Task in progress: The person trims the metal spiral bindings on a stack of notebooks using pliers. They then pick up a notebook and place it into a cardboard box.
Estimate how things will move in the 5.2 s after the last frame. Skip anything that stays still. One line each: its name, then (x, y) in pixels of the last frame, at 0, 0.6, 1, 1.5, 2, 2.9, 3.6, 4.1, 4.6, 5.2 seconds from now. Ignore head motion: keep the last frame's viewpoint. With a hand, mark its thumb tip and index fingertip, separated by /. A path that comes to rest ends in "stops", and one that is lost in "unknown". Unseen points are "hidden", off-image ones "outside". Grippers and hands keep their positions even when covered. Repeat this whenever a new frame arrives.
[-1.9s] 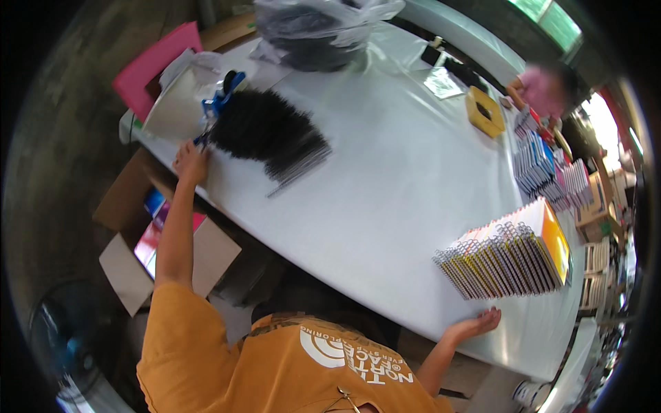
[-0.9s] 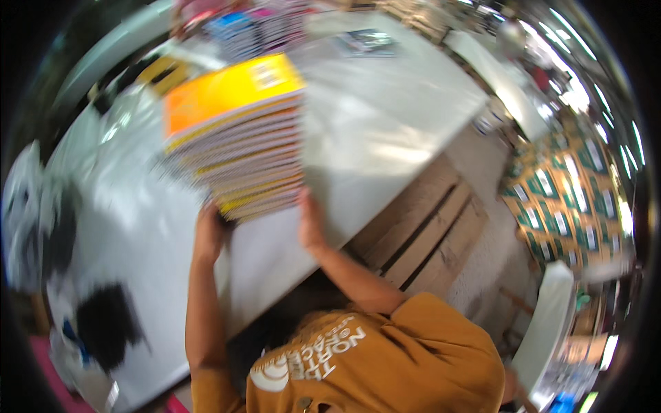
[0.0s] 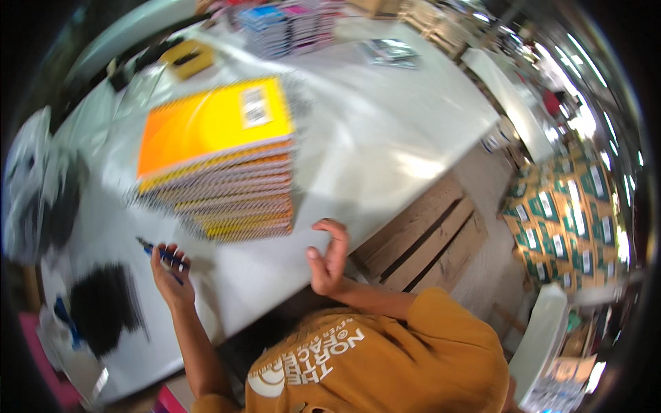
blue-handled cutting pliers: (163, 255) (251, 268) (250, 256) (252, 262) (244, 260) (247, 257) (242, 265) (244, 257) (242, 265) (241, 258)
left hand: (153, 248)/(162, 244) (234, 261)/(260, 256) (235, 250)/(261, 249) (234, 252)/(266, 252) (225, 247)/(257, 250) (225, 246)/(260, 245) (221, 253)/(256, 252) (222, 247)/(260, 243) (221, 253)/(257, 250) (215, 245)/(253, 245)
right hand: (309, 248)/(322, 223) (229, 232)/(223, 224) (231, 229)/(225, 222) (224, 223)/(224, 225) (220, 223)/(220, 225) (219, 215)/(221, 224) (217, 222)/(217, 218) (217, 223)/(216, 215) (213, 222)/(212, 216) (217, 217)/(215, 208)

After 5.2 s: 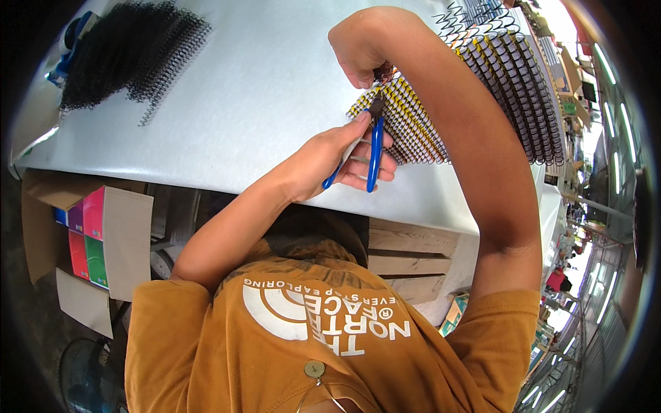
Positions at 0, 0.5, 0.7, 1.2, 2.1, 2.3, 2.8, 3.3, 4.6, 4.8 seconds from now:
blue-handled cutting pliers: (366, 139) (374, 136) (365, 133) (386, 134) (397, 118) (396, 129) (403, 125) (409, 120) (433, 111) (424, 110)
bunch of black wire offcuts: (382, 72) (395, 67) (390, 63) (401, 59) (406, 49) (412, 48) (421, 40) (432, 32) (447, 48) (441, 46)
left hand: (360, 104)/(385, 142) (371, 106)/(399, 140) (357, 109)/(391, 147) (382, 97)/(407, 138) (390, 81)/(420, 124) (396, 96)/(417, 140) (400, 89)/(424, 136) (403, 79)/(432, 129) (422, 69)/(451, 126) (422, 67)/(445, 119)
right hand: (374, 85)/(375, 76) (392, 76)/(389, 73) (384, 72)/(380, 66) (396, 74)/(399, 69) (396, 64)/(404, 63) (411, 61)/(418, 59) (428, 55)/(434, 56) (431, 54)/(440, 47) (436, 39)/(451, 27) (428, 36)/(448, 24)

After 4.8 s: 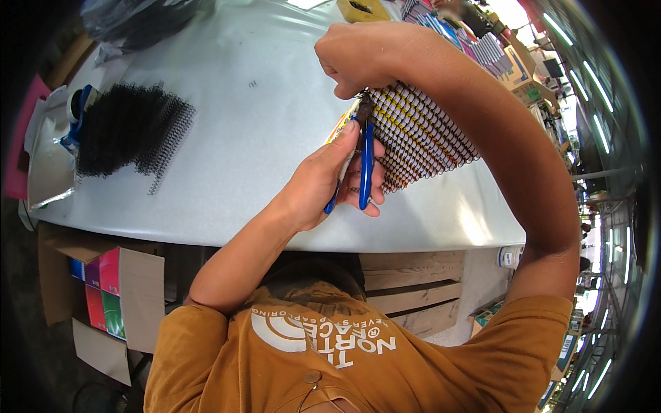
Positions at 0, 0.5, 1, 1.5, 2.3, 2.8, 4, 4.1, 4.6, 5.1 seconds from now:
blue-handled cutting pliers: (358, 150) (365, 157) (368, 147) (367, 149) (375, 148) (395, 147) (230, 149) (231, 146) (224, 155) (224, 155)
bunch of black wire offcuts: (364, 92) (358, 93) (352, 88) (348, 88) (340, 72) (330, 54) (278, 157) (277, 154) (247, 164) outside
left hand: (346, 117)/(380, 151) (350, 128)/(390, 159) (346, 106)/(389, 139) (345, 111)/(392, 144) (349, 109)/(399, 147) (370, 103)/(419, 143) (254, 97)/(254, 89) (253, 97)/(253, 90) (233, 152)/(255, 145) unknown
right hand: (352, 88)/(365, 71) (347, 83)/(364, 71) (337, 76)/(361, 69) (333, 78)/(358, 72) (317, 68)/(339, 64) (296, 38)/(335, 52) (285, 128)/(278, 143) (285, 127)/(278, 142) (232, 164)/(237, 142) (335, 286)/(324, 286)

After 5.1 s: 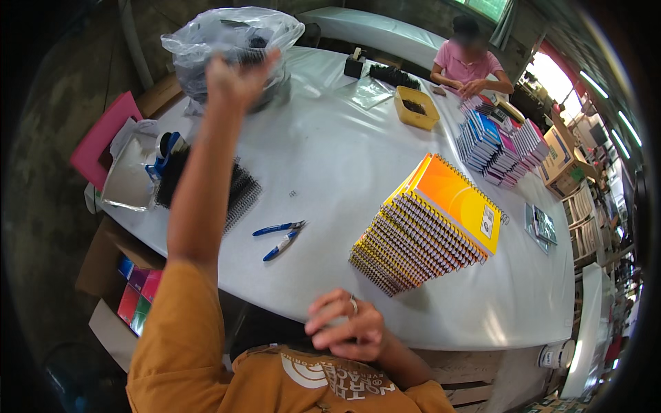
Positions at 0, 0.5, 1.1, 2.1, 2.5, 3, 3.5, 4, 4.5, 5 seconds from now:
blue-handled cutting pliers: (282, 235) (294, 228) (382, 247) (367, 245) (367, 247) (365, 248) (362, 245) (365, 237) (363, 236) (357, 242)
left hand: (230, 55)/(254, 50) (304, 239)/(288, 212) (367, 215)/(423, 242) (362, 210)/(401, 249) (361, 218)/(400, 249) (365, 226)/(392, 249) (367, 234)/(381, 245) (376, 242)/(370, 242) (363, 238)/(371, 247) (369, 248)/(368, 248)
right hand: (333, 348)/(322, 342) (342, 407)/(330, 396) (430, 198)/(431, 187) (426, 211)/(430, 188) (427, 216)/(432, 186) (417, 222)/(423, 182) (419, 228)/(419, 180) (415, 233)/(419, 180) (423, 237)/(419, 179) (421, 239)/(419, 180)

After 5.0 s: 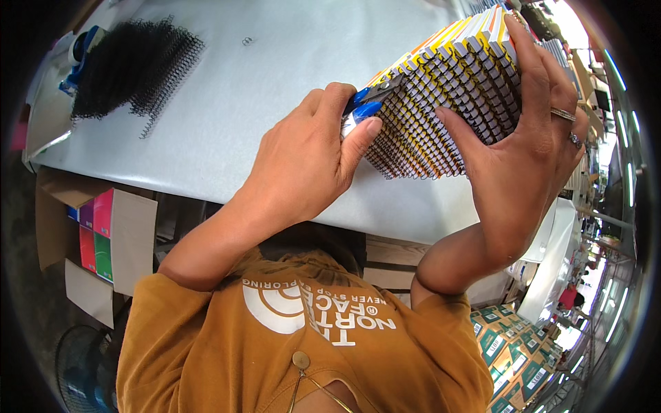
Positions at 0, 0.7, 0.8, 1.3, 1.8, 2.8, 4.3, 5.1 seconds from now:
blue-handled cutting pliers: (364, 105) (345, 127) (345, 130) (359, 123) (355, 112) (341, 117) (350, 115) (338, 129)
left hand: (376, 116)/(364, 114) (329, 82)/(386, 130) (332, 84)/(388, 133) (364, 101)/(367, 121) (362, 114)/(355, 117) (349, 122)/(342, 121) (357, 124)/(350, 121) (346, 135)/(342, 136)

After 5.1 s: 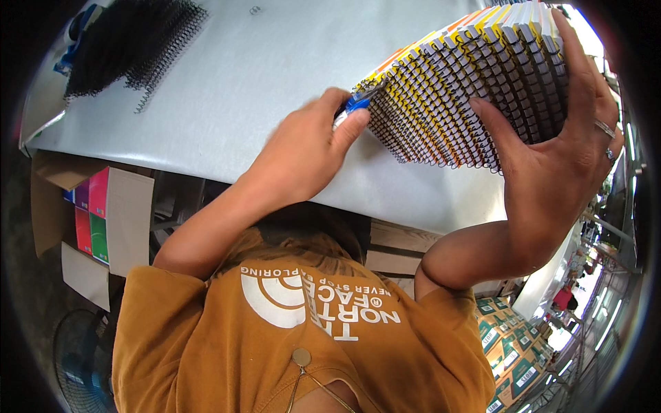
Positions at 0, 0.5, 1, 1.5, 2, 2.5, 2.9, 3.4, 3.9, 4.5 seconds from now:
blue-handled cutting pliers: (353, 104) (347, 111) (345, 108) (330, 129) (327, 132) (330, 133) (330, 131) (343, 111) (343, 108) (322, 132)
left hand: (363, 111)/(356, 113) (357, 119)/(347, 118) (345, 106)/(353, 123) (334, 99)/(356, 130) (332, 99)/(353, 131) (326, 100)/(360, 131) (335, 105)/(343, 129) (342, 113)/(329, 129) (342, 114)/(325, 130) (331, 100)/(347, 136)
right hand: (495, 109)/(540, 30) (495, 108)/(540, 29) (498, 108)/(541, 31) (496, 103)/(540, 30) (501, 104)/(544, 34) (509, 101)/(554, 38) (508, 98)/(556, 44) (499, 96)/(563, 66) (484, 95)/(551, 56) (488, 100)/(559, 63)

